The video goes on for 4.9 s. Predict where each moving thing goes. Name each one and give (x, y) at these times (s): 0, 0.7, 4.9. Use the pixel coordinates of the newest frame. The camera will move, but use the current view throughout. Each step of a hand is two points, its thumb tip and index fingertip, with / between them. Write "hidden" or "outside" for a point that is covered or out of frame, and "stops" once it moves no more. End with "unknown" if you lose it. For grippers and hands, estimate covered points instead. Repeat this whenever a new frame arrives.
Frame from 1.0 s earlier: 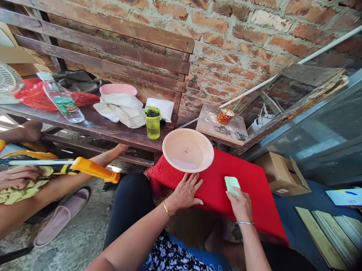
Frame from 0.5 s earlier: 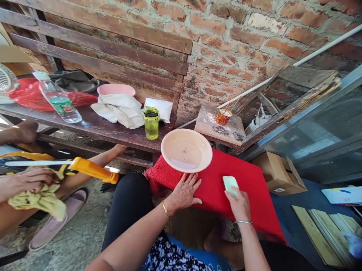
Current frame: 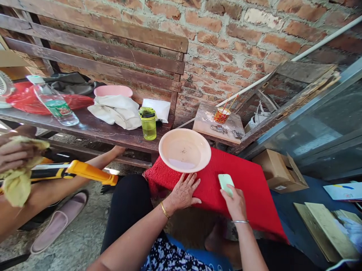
light green scrub brush: (226, 184) (236, 185) (215, 166)
left hand: (201, 203)/(200, 180) (203, 199)/(200, 178) (206, 194)/(205, 180)
right hand: (223, 189)/(226, 186) (229, 188)/(232, 186) (216, 171)/(217, 168)

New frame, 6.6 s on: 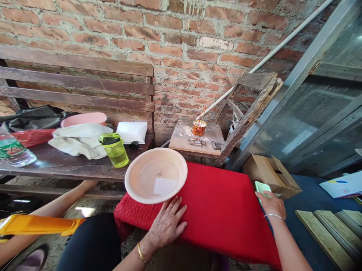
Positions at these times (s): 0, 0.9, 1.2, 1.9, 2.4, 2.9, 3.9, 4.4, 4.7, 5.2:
light green scrub brush: (263, 190) (264, 200) (208, 201) (235, 211) (261, 221) (265, 237) (210, 206) (264, 209) (224, 194) (231, 190)
right hand: (256, 190)/(260, 191) (257, 201)/(261, 200) (212, 211)/(211, 202) (238, 223)/(236, 215) (267, 233)/(263, 225) (276, 252)/(268, 240) (212, 218)/(211, 209) (257, 212)/(261, 211) (223, 203)/(226, 197) (225, 194)/(229, 191)

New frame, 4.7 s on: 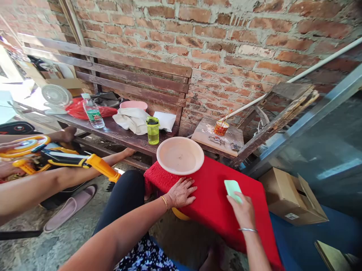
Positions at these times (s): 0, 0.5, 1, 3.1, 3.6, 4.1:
light green scrub brush: (233, 190) (241, 191) (220, 174) (257, 206) (230, 196) (242, 207)
right hand: (230, 196)/(234, 193) (234, 191)/(238, 191) (216, 175)/(219, 175) (251, 207)/(252, 207) (228, 201)/(229, 200) (238, 213)/(241, 212)

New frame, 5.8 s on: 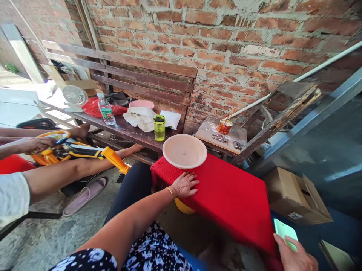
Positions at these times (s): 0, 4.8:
lime green lidded water bottle: (159, 128) (180, 137)
left hand: (197, 191)/(199, 182) (193, 150)/(185, 136)

